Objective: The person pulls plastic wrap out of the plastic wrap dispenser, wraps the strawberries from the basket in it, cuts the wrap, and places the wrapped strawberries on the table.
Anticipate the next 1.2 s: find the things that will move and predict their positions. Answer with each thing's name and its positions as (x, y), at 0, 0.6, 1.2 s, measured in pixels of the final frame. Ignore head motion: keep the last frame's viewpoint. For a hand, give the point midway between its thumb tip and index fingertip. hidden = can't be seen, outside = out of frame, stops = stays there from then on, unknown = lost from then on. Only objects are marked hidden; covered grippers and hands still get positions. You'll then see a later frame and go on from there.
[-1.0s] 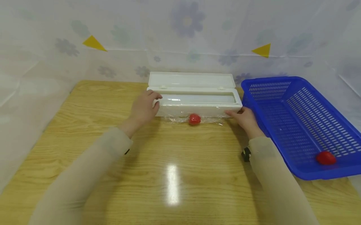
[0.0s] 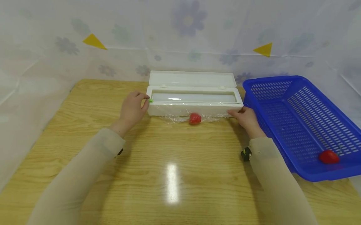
left hand: (150, 100) (153, 109) unknown

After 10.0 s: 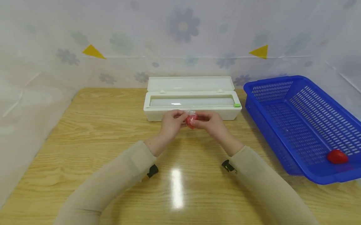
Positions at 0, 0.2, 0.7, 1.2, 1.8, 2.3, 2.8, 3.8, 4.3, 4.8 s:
red strawberry: (191, 120) (190, 120) (148, 115) (122, 121) stops
clear plastic wrap sheet: (191, 119) (190, 119) (148, 114) (122, 120) stops
left hand: (190, 113) (189, 114) (146, 106) (121, 113) (159, 105) (159, 104) (160, 102) (154, 104) (150, 104) (147, 114)
right hand: (192, 118) (191, 118) (194, 133) (214, 131) (230, 108) (228, 106) (228, 101) (233, 101) (239, 101) (247, 110)

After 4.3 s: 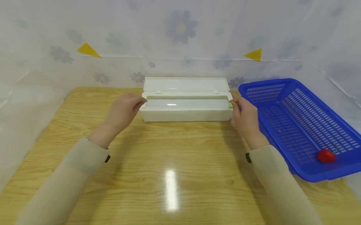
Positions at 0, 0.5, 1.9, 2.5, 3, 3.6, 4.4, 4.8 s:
clear plastic wrap sheet: (188, 104) (190, 108) (190, 128) (189, 134) stops
left hand: (146, 104) (143, 113) (142, 151) (149, 159) (151, 164) (148, 169) stops
right hand: (234, 101) (241, 110) (246, 149) (237, 161) (230, 164) (227, 168) (245, 173) unknown

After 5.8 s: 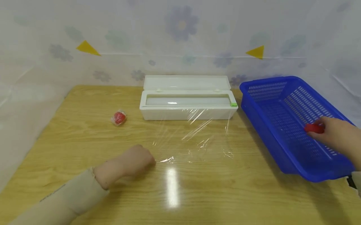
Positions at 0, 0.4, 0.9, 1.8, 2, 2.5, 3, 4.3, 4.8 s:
red strawberry: (314, 129) (228, 145) (183, 145) (184, 146) (183, 145) (183, 146) (185, 144) (187, 141) (187, 141)
clear plastic wrap sheet: (192, 134) (191, 135) (190, 132) (190, 131) (189, 129) (189, 128) stops
left hand: (148, 168) (151, 167) (152, 164) (154, 159) (155, 155) (154, 146) (164, 145) (189, 142) (189, 143)
right hand: (313, 132) (229, 145) (184, 149) (184, 148) (183, 153) (184, 147) (185, 145) (200, 146) (205, 137)

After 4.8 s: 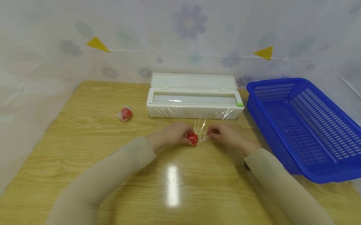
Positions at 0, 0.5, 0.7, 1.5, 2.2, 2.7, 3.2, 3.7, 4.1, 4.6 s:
red strawberry: (192, 139) (192, 138) (191, 137) (191, 134) (191, 130) (191, 127) (191, 126) (193, 122) (192, 119) (193, 115)
clear plastic wrap sheet: (196, 125) (195, 124) (196, 123) (193, 122) (194, 121) (194, 119) (194, 117) (194, 115) (194, 114) (194, 112)
left hand: (194, 141) (194, 140) (194, 139) (190, 132) (190, 131) (193, 130) (193, 126) (190, 121) (190, 117) (186, 117)

